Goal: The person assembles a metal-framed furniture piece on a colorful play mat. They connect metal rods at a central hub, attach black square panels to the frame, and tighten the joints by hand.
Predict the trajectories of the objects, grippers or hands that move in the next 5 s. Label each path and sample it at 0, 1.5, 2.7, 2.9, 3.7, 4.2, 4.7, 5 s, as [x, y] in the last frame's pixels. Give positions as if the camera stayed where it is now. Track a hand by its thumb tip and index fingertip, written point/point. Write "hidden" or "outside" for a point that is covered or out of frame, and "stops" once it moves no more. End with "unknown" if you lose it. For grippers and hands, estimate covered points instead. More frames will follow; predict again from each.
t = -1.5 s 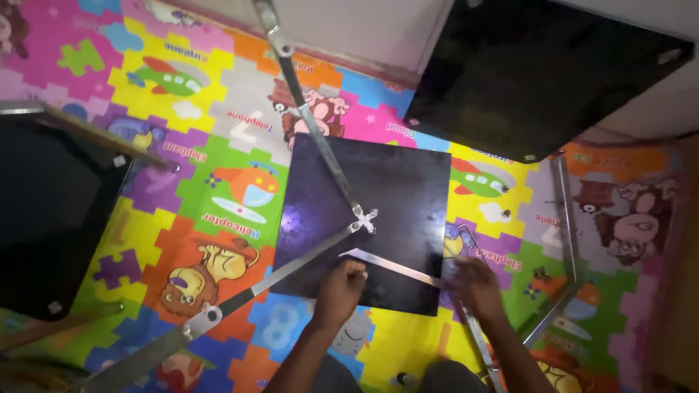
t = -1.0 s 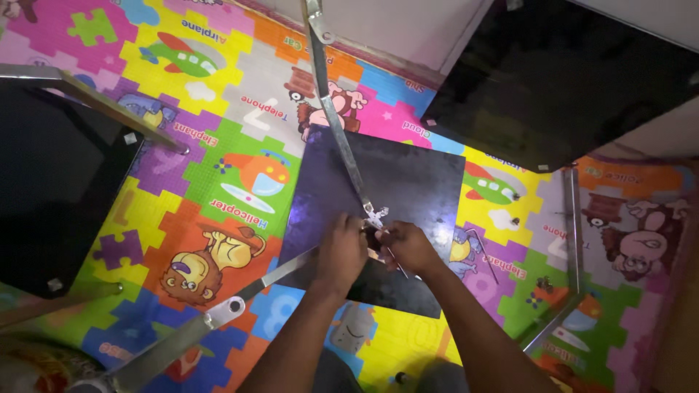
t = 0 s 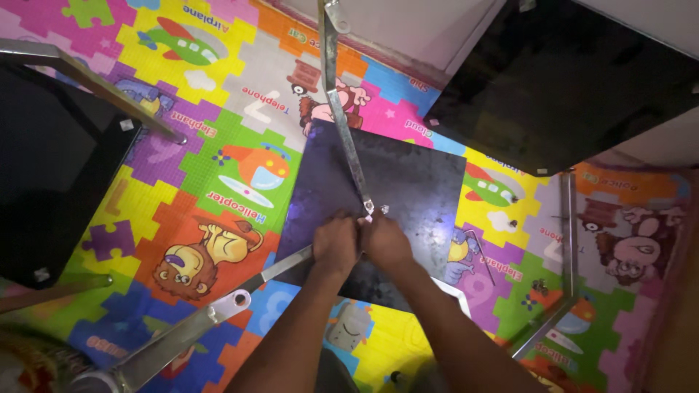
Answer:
folding hex key set: [366, 222] [370, 225] [372, 223] [377, 228] [375, 219] [383, 216] [394, 211] [375, 214]
right hand: [361, 220]/[371, 221] [365, 233]/[371, 215] [380, 233]/[377, 222] [368, 232]/[369, 229] [382, 233]/[370, 225] [394, 226]/[382, 213] [389, 202]/[395, 204] [383, 204]/[387, 192]

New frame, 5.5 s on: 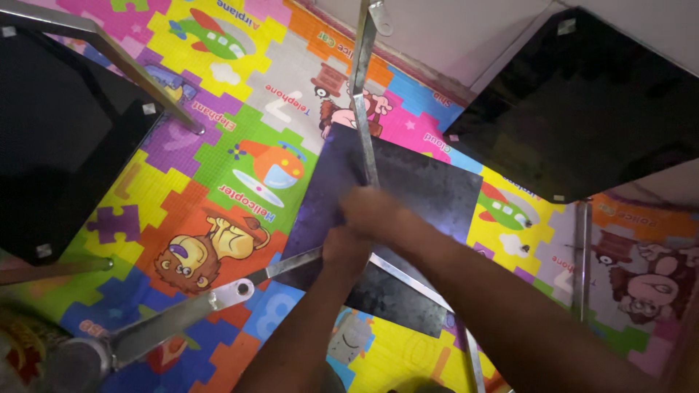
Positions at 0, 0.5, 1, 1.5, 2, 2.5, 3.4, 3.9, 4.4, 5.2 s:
bent chrome table leg: [260, 275] [255, 271] [257, 271] [255, 265] [249, 269] [248, 266] [271, 261] [262, 292] [258, 309] [262, 317]
folding hex key set: [378, 235] [374, 244] [370, 255] [367, 260] [374, 241] [385, 235] hidden hidden hidden hidden
left hand: [364, 235]/[365, 232] [362, 241]/[363, 235] [364, 245]/[367, 236] [367, 243]/[370, 242] [359, 242]/[366, 236] [357, 240]/[362, 229] [359, 247]/[354, 239] [356, 247]/[356, 241] [357, 253]/[354, 252] [359, 251]/[363, 244]
right hand: [349, 220]/[352, 214] [363, 252]/[343, 238] [369, 258]/[366, 238] [365, 245]/[366, 247] [368, 247]/[374, 247] [403, 230]/[397, 228] [373, 230]/[376, 225] [377, 249]/[371, 235] [369, 259]/[364, 251] [402, 262]/[383, 247]

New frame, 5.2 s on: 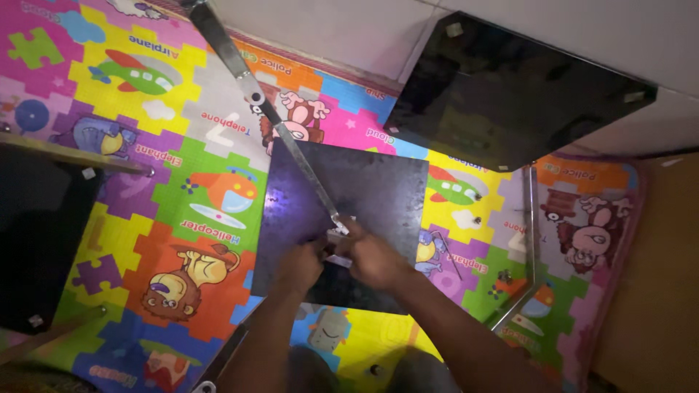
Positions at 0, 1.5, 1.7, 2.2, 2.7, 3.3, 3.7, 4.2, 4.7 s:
bent chrome table leg: [240, 333] [225, 322] [223, 317] [228, 327] [227, 329] [191, 382] outside [202, 342] [215, 327]
small metal bolt: hidden hidden hidden hidden hidden hidden [234, 245] [215, 219] [204, 221]
left hand: [322, 253]/[327, 245] [320, 257]/[327, 241] [327, 256]/[321, 247] [320, 259]/[314, 246] [319, 252]/[313, 245] [267, 272]/[268, 268] [223, 263]/[223, 251] [192, 229]/[192, 214] [194, 225]/[189, 219]
right hand: [355, 262]/[336, 252] [333, 255]/[340, 257] [326, 241]/[328, 247] [330, 246]/[335, 231] [327, 237]/[328, 234] [275, 260]/[278, 254] [232, 249]/[240, 239] [220, 216]/[223, 213] [213, 216]/[210, 216]

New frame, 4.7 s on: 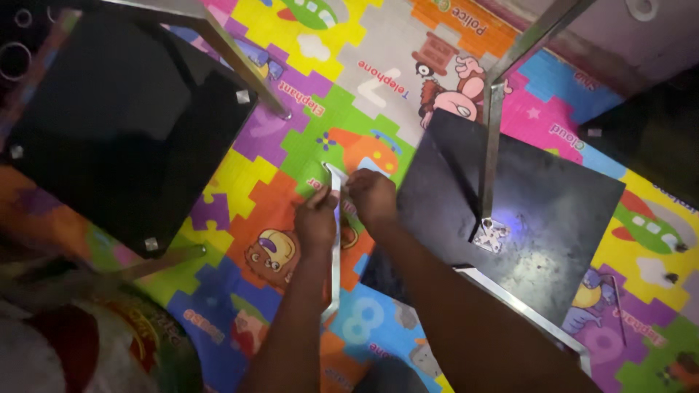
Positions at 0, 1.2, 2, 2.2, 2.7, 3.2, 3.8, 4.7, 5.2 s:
bent chrome table leg: [583, 353] [583, 353] [530, 364] [549, 377] [552, 383] stops
folding hex key set: [491, 347] [491, 347] [555, 332] [594, 315] [558, 322] [539, 284] [520, 271] [519, 257] [491, 224]
left hand: [334, 190]/[327, 182] [462, 282]/[468, 257] [432, 336]/[440, 332] [420, 340]/[424, 334] [550, 293]/[544, 274] [518, 267]/[519, 250] [478, 232]/[482, 217] [493, 230]/[502, 221] [498, 221]/[496, 221]
right hand: [353, 184]/[349, 183] [511, 369]/[500, 342] [559, 372]/[553, 336] [589, 337]/[580, 316] [574, 311]/[551, 292] [550, 275]/[534, 274] [532, 246]/[514, 253] [503, 233]/[513, 251] [490, 223]/[509, 225]

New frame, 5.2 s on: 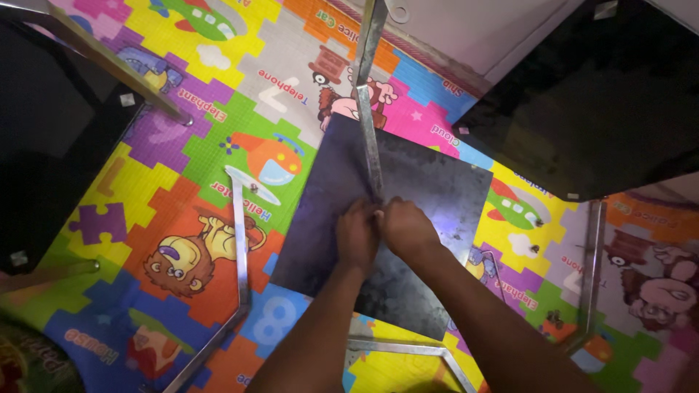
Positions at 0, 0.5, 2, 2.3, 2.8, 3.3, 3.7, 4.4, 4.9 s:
folding hex key set: [380, 216] hidden [398, 188] [418, 185] [410, 229] [409, 220] [415, 224] [425, 231] [426, 227]
left hand: [381, 211]/[381, 212] [379, 213]/[379, 208] [371, 186]/[377, 177] [378, 187]/[377, 176] [383, 190]/[383, 175] [382, 189]/[380, 172] [383, 189]/[381, 172] [380, 185]/[382, 169] [382, 187]/[383, 175]
right hand: [378, 215]/[395, 216] [386, 221]/[388, 213] [382, 225]/[387, 212] [383, 210]/[384, 191] [403, 232]/[421, 224] [395, 208]/[403, 209] [377, 211]/[388, 214] [373, 218]/[379, 211] [374, 215]/[389, 215]

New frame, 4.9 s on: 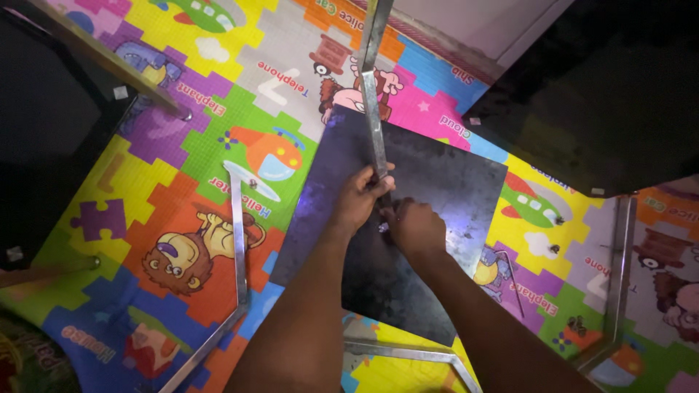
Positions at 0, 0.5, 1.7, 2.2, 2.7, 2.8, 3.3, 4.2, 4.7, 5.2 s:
bent chrome table leg: [368, 73] [367, 71] [364, 70] [387, 64] [363, 65] [364, 66] [328, 55] [283, 38] [281, 39] [271, 32]
folding hex key set: [439, 223] [440, 219] [390, 215] [399, 216] [415, 213] [414, 214] [427, 192] hidden hidden hidden
left hand: [392, 181]/[393, 169] [393, 181]/[394, 168] [391, 180]/[390, 169] [390, 183]/[392, 172] [387, 180]/[387, 169] [386, 180]/[387, 170] [377, 162]/[379, 157] [378, 86]/[375, 85] [368, 97]/[366, 100] [282, 173]/[273, 145]
right hand: [384, 211]/[399, 211] [385, 220]/[390, 207] [385, 216]/[393, 207] [387, 214]/[390, 213] [407, 206]/[404, 215] [412, 201]/[406, 206] [414, 145]/[409, 156] [420, 227]/[415, 239] [405, 229]/[401, 241] [353, 118]/[353, 128]

